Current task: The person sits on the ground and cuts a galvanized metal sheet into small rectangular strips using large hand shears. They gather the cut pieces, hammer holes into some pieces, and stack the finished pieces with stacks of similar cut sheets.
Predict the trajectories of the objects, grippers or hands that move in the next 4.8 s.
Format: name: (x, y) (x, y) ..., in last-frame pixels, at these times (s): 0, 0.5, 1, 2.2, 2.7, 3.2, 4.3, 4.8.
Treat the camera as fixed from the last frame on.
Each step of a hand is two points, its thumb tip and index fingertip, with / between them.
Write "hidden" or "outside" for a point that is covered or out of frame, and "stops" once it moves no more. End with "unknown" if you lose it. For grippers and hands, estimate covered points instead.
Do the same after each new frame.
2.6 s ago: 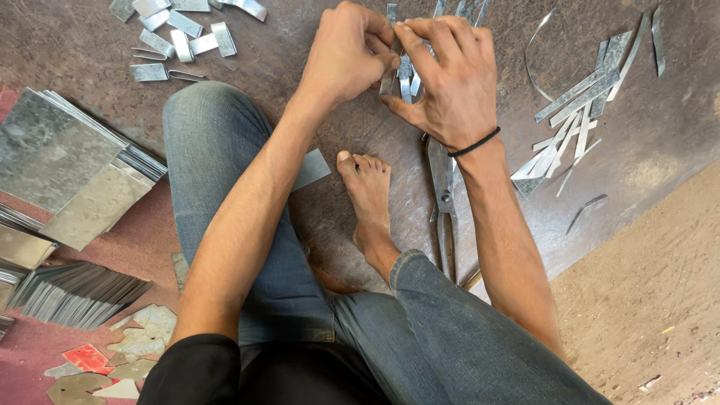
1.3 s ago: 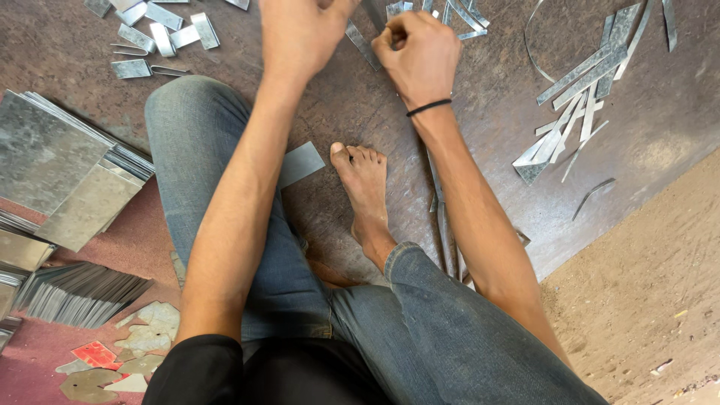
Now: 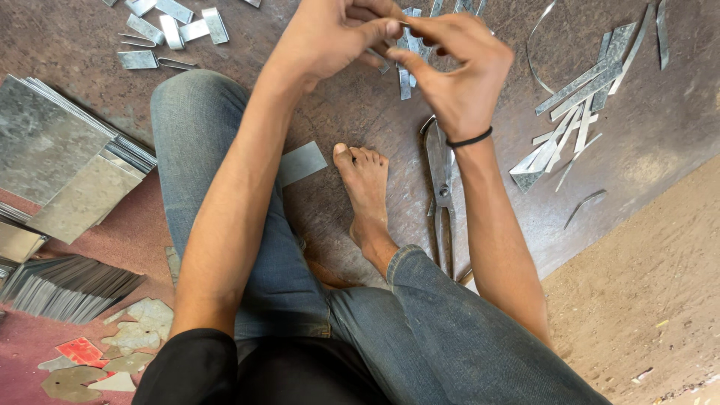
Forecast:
short metal strip: (380, 63) (380, 63) (384, 34) (421, 20) hidden hidden hidden hidden
short metal strip: hidden hidden hidden hidden (399, 46) (398, 33) (410, 26) hidden
right hand: (397, 53)/(411, 17) (368, 52)/(382, 33) (382, 51)/(383, 48) (420, 24)/(436, 11) (398, 40)/(417, 25) (407, 57)/(410, 56) (393, 57)/(418, 25) (392, 36)/(397, 31)

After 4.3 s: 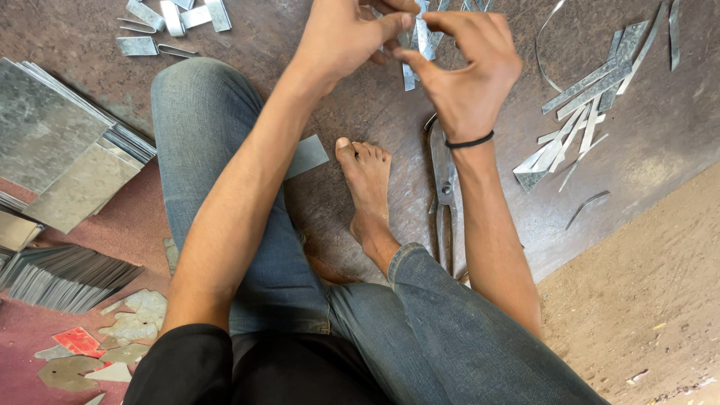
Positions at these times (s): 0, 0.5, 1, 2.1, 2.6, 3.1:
short metal strip: hidden (377, 31) (381, 25) (412, 22) hidden hidden
left hand: (406, 20)/(405, 12) outside/(369, 1) unknown
right hand: (399, 50)/(426, 17) (399, 28)/(404, 24) (388, 40)/(389, 38) (402, 42)/(424, 22) (399, 48)/(413, 44) (412, 54)/(407, 52)

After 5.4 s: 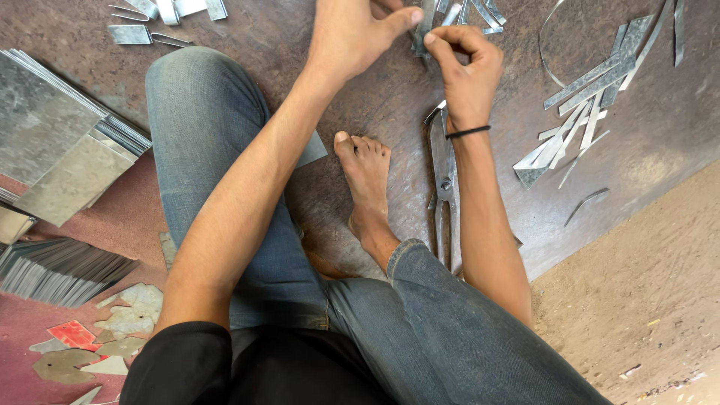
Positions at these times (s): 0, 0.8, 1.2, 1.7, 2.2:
short metal strip: (424, 27) (400, 56) (453, 13) hidden hidden
left hand: (425, 2)/outside (412, 28)/(403, 18) (430, 19)/(428, 17) unknown
right hand: (429, 39)/(431, 39) (402, 90)/(427, 6) (453, 27)/(471, 12) (421, 40)/(431, 34) (427, 44)/(421, 46)

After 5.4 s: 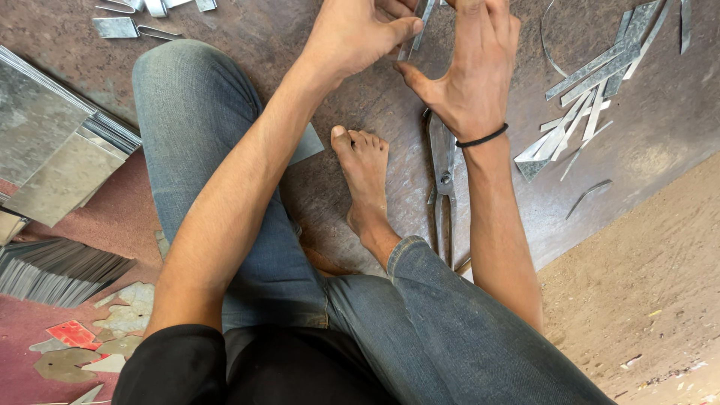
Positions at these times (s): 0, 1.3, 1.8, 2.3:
short metal strip: hidden (419, 30) (420, 20) (397, 37)
right hand: (414, 76)/outside (432, 5)/(438, 7) (422, 37)/(421, 34) (390, 63)/outside

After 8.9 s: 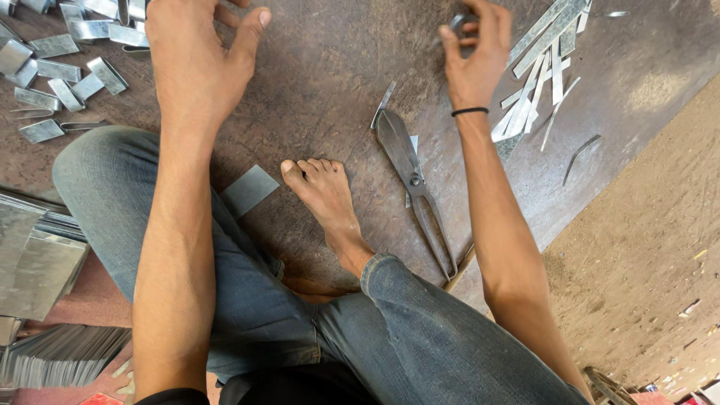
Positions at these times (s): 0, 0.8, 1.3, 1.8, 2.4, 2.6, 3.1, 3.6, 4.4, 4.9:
long galvanized strip: hidden hidden hidden hidden (479, 112) (479, 112) (479, 112) (447, 114) (409, 136) (414, 128)
bunch of thin curled metal scraps: (459, 25) outside outside outside outside outside hidden hidden hidden hidden
pile of long metal offcuts: (546, 54) (546, 54) (561, 26) (556, 36) (554, 71) stops
tapered metal offcut: (506, 124) (506, 124) hidden hidden (510, 129) (508, 125) (519, 140) stops
left hand: (257, 17)/outside outside (263, 2)/outside (300, 42)/(292, 21) (375, 31)/(370, 21) (366, 45)/(364, 37) (335, 27)/(333, 21) (411, 120)/(411, 115) (396, 120)/(380, 125) (386, 105)/(396, 113)

